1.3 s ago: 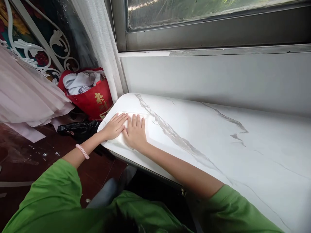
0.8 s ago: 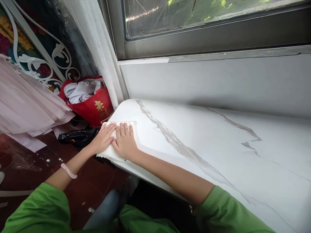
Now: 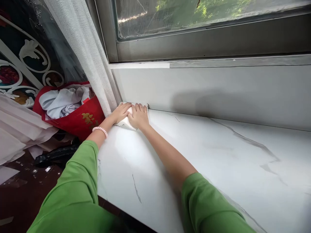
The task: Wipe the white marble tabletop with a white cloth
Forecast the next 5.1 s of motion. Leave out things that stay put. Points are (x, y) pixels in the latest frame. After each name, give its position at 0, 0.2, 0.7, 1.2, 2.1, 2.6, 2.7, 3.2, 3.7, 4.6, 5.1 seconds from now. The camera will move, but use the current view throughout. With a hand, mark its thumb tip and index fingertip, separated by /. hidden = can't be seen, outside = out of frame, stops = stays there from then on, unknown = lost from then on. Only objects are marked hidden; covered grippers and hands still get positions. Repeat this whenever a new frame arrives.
white cloth: (130, 116) (129, 118) (115, 158) (123, 170) (150, 125) (157, 174) (162, 193) (172, 157) (177, 121) (218, 226) (221, 193)
left hand: (129, 111)/(133, 106) (128, 114)/(131, 108) (111, 152)/(116, 139) (117, 165)/(121, 149) (148, 121)/(151, 113) (153, 170)/(159, 153) (158, 185)/(164, 164) (169, 151)/(170, 137) (176, 116)/(178, 108) (220, 218)/(216, 186) (222, 186)/(223, 164)
right hand: (130, 112)/(133, 105) (128, 116)/(131, 108) (112, 156)/(116, 139) (120, 171)/(121, 149) (152, 122)/(151, 112) (157, 176)/(157, 153) (163, 192)/(160, 164) (174, 155)/(171, 138) (181, 118)/(179, 109) (224, 226)/(216, 187) (228, 190)/(221, 163)

